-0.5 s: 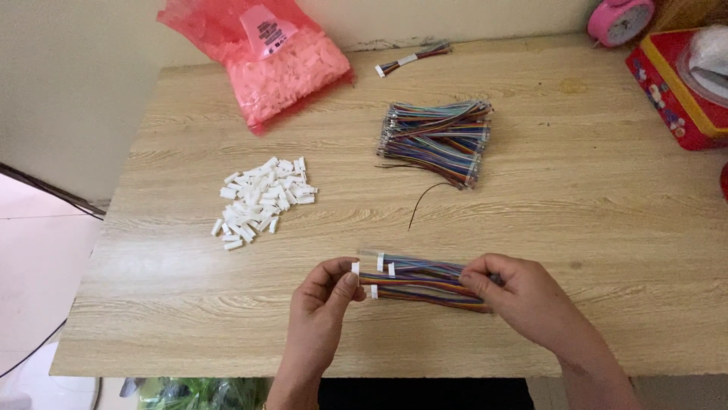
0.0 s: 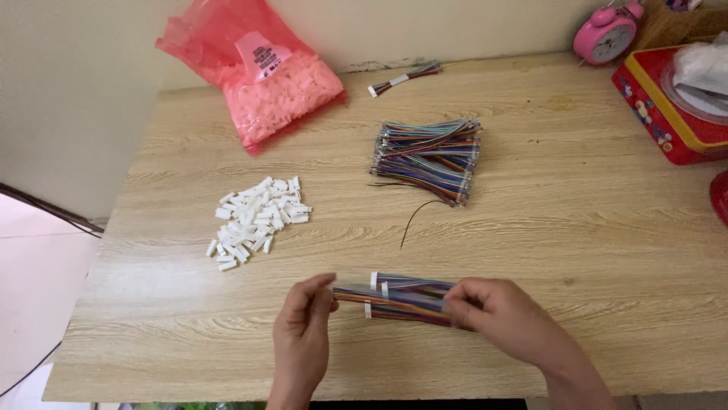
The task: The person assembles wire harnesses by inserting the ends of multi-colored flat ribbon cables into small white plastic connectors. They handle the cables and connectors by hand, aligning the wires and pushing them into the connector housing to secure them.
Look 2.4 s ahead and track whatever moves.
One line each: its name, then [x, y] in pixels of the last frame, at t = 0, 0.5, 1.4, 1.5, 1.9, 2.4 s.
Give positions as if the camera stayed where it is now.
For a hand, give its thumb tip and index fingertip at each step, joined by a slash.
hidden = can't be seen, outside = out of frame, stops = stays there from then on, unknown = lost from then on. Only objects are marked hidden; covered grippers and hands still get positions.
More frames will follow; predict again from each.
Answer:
multi-colored wire harness with white connector: [392, 303] [403, 282] hidden hidden hidden hidden
small bunch of loose colored wires: [398, 295] [406, 251] [372, 265] [372, 267] [376, 266] [409, 282]
left hand: [328, 293]/[334, 281] [346, 291]/[350, 277] [408, 280]/[419, 286] [407, 281]/[418, 288] [385, 270]/[392, 274] [374, 268]/[380, 272]
right hand: [447, 306]/[448, 314] [450, 279]/[447, 283] [426, 291]/[429, 292] [427, 288]/[431, 293] [446, 290]/[445, 297] [467, 268]/[466, 254]

